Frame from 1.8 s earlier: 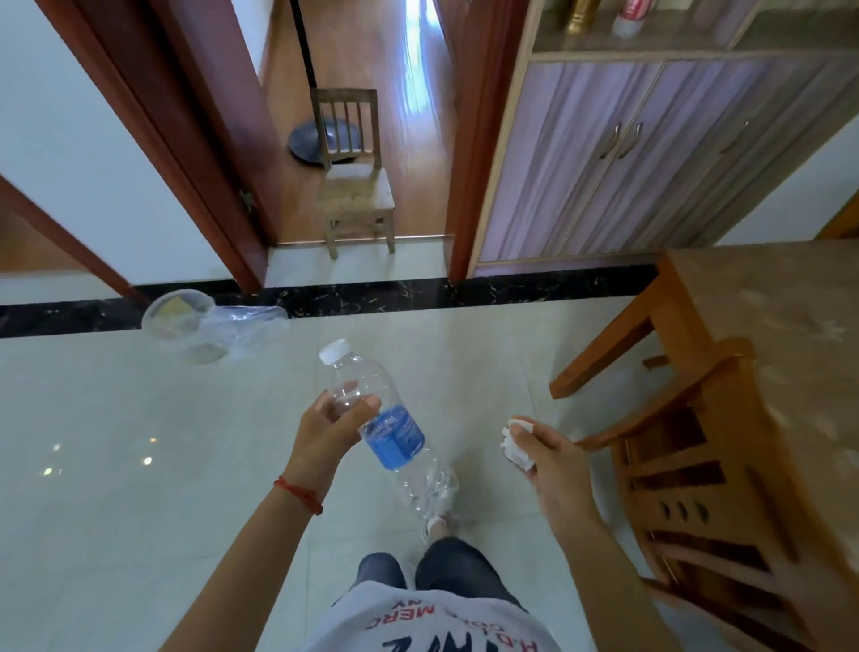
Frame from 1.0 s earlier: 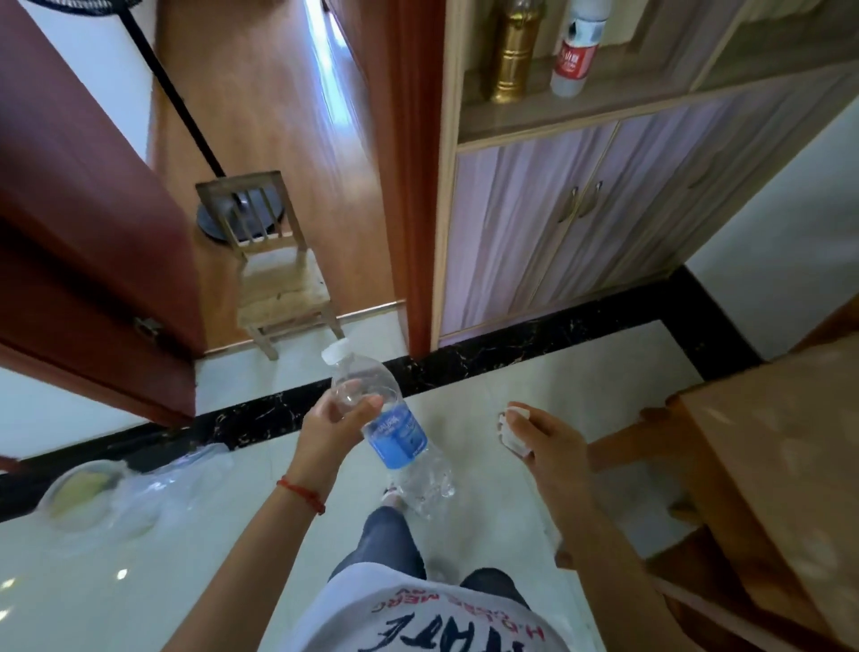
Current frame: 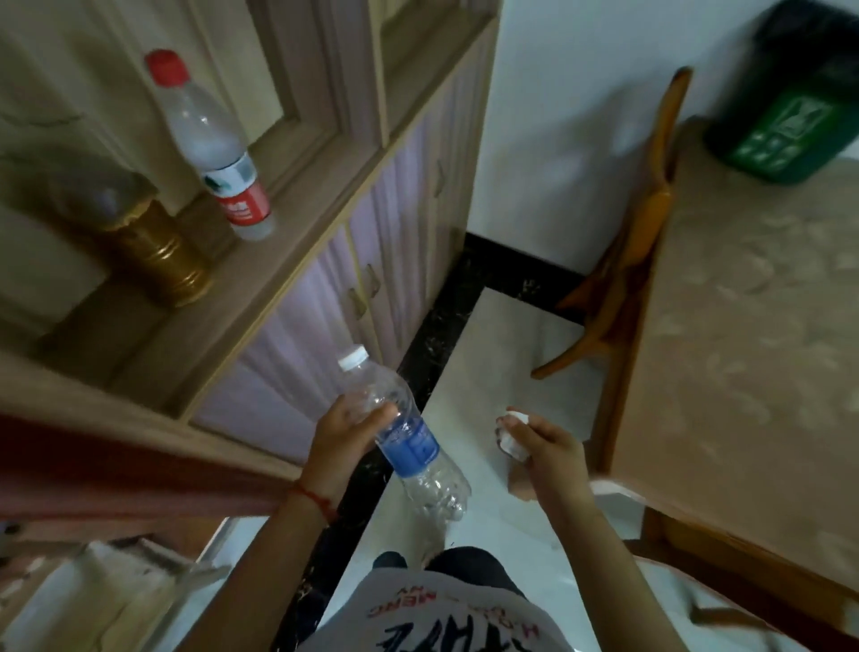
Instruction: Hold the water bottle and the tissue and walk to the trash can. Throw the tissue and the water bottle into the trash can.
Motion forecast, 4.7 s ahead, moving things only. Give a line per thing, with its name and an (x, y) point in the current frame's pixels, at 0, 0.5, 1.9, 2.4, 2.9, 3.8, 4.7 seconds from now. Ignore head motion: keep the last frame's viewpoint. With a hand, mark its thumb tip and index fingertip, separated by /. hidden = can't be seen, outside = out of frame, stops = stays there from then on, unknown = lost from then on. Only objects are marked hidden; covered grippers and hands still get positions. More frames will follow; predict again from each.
clear plastic water bottle with blue label: (407, 442) (462, 327) (550, 115) (589, 81) (650, 77) (694, 97) (753, 65)
crumpled white tissue wad: (511, 436) (560, 326) (620, 83) (651, 66) (701, 64) (851, 17) hidden
left hand: (398, 406)/(387, 391) (469, 275)/(461, 273) (561, 63)/(560, 55) (619, 6)/(611, 19) outside/(691, 3) outside/(738, 21) outside
right hand: (505, 418)/(500, 415) (555, 311)/(551, 309) (618, 73)/(616, 74) (651, 58)/(650, 58) (712, 55)/(711, 57) outside/(857, 9) (755, 95)/(776, 100)

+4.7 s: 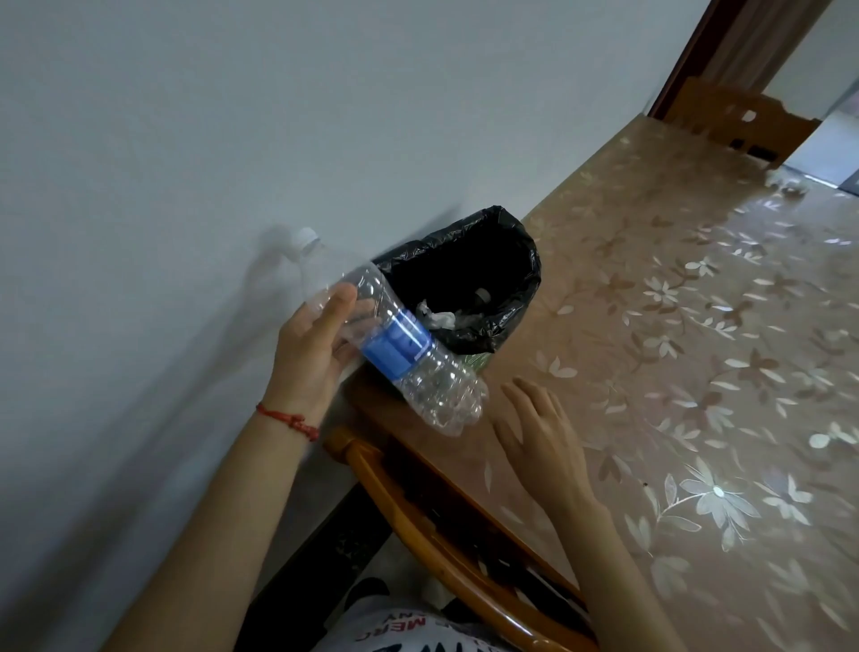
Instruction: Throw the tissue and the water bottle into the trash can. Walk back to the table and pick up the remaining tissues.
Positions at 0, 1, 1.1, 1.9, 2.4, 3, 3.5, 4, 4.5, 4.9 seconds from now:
clear plastic water bottle with blue label: (397, 343) (429, 303) (431, 299) (454, 303) (454, 303) hidden hidden hidden hidden hidden
left hand: (358, 289)/(360, 284) (409, 256)/(338, 246) (395, 277)/(325, 254) (427, 458)/(415, 399) (547, 516)/(541, 448) outside outside outside outside outside
right hand: (494, 414)/(505, 389) (476, 446)/(483, 416) (473, 445)/(481, 417) (496, 492)/(516, 460) (635, 588)/(662, 558) outside outside outside unknown

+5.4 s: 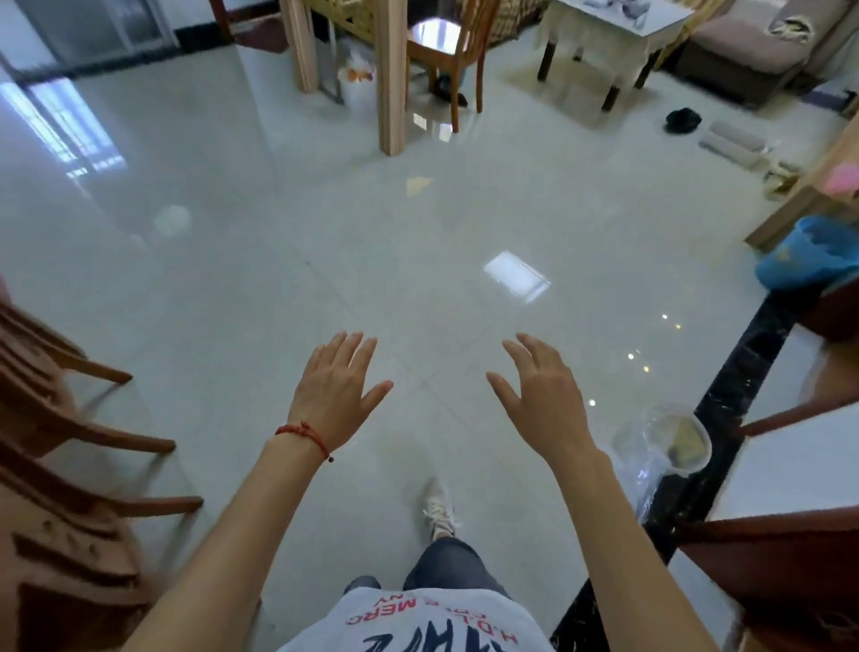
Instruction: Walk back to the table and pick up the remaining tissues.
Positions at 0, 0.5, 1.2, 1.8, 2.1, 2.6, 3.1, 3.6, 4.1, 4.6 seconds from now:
left hand: (385, 386)/(362, 360) (319, 281)/(289, 280) (144, 171)/(112, 158) (75, 63)/(49, 64) (36, 48)/(9, 47) outside outside outside outside outside
right hand: (494, 377)/(510, 348) (402, 245)/(405, 223) (222, 148)/(226, 135) (149, 54)/(151, 47) (102, 33)/(104, 27) outside outside outside outside outside

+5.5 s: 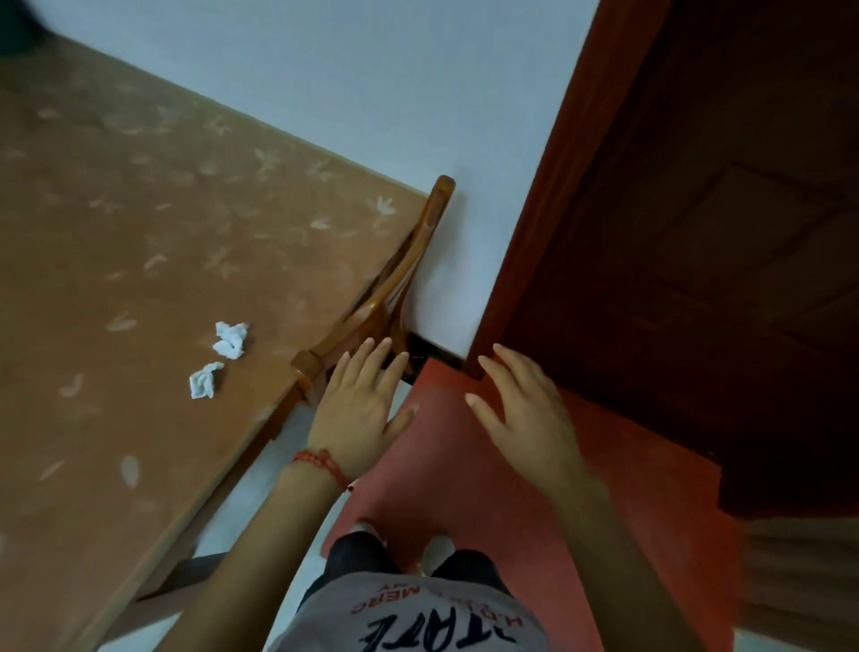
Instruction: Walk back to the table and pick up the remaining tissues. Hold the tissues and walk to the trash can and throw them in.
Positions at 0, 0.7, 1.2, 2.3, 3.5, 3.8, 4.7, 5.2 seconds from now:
small twisted white tissue: (204, 380) (204, 380) (204, 380) (205, 368) (140, 442) (69, 544) outside hidden
larger crumpled white tissue: (231, 339) (231, 339) (231, 339) (231, 339) (184, 360) (91, 436) outside outside
left hand: (414, 403)/(394, 363) (209, 390)/(188, 377) (181, 373)/(162, 379) (207, 371)/(202, 373) (148, 444)/(143, 447) (81, 545)/(74, 545) outside unknown
right hand: (470, 391)/(482, 351) (267, 349)/(271, 312) (223, 315)/(215, 290) (223, 316)/(215, 302) (183, 365)/(166, 361) (87, 441)/(65, 438) outside outside

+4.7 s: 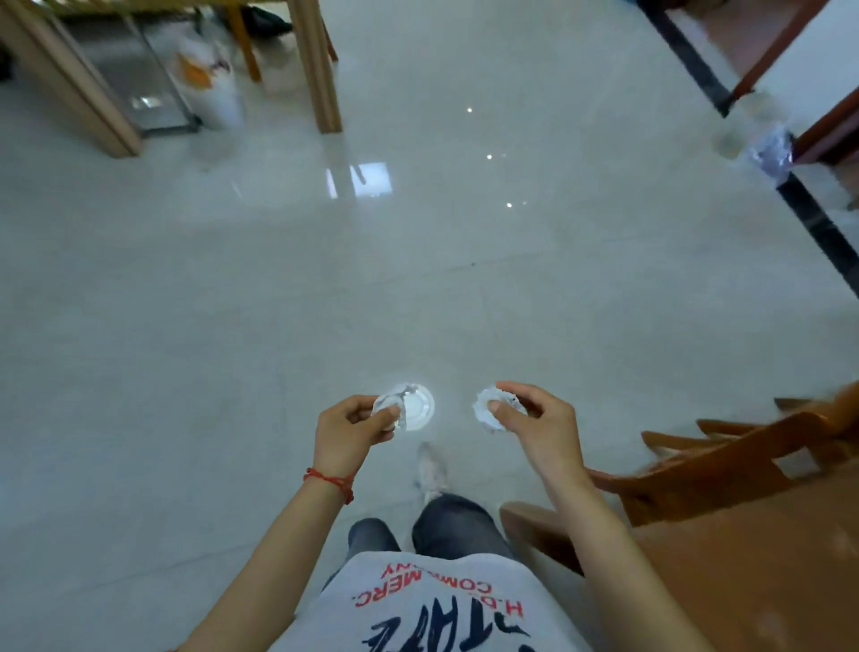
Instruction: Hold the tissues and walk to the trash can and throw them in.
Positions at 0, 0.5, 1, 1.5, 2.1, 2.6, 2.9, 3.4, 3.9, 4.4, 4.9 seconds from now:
small twisted white tissue: (391, 406) (387, 246) (434, 147) (524, 135) (705, 135) (824, 108) outside outside outside outside outside
larger crumpled white tissue: (495, 407) (478, 245) (505, 171) (571, 187) (747, 194) outside outside outside outside outside outside
left hand: (394, 408)/(391, 404) (391, 251)/(390, 246) (435, 153)/(434, 147) (522, 139)/(523, 139) (702, 136)/(700, 138) (823, 108)/(820, 110) outside outside outside outside outside
right hand: (490, 403)/(495, 384) (476, 239)/(476, 225) (505, 164)/(511, 155) (575, 180)/(587, 177) (757, 185)/(767, 187) outside outside outside outside outside outside

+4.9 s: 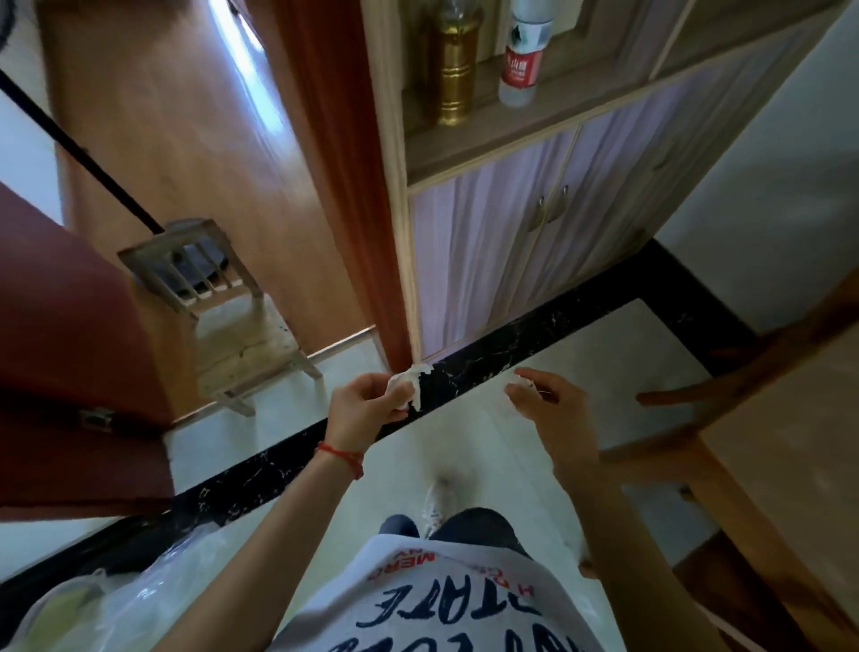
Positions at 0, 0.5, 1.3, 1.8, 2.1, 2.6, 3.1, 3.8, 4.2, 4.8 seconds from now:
small twisted white tissue: (408, 383) (540, 305) (699, 179) (820, 124) outside outside outside outside outside outside
larger crumpled white tissue: (521, 386) (618, 355) (749, 228) outside outside outside outside outside outside outside
left hand: (409, 384)/(406, 385) (537, 311)/(541, 304) (694, 185)/(702, 175) (815, 131)/(830, 119) (855, 112)/outside outside outside outside outside outside
right hand: (508, 384)/(511, 369) (622, 350)/(627, 339) (752, 224)/(762, 219) outside outside outside outside outside outside outside

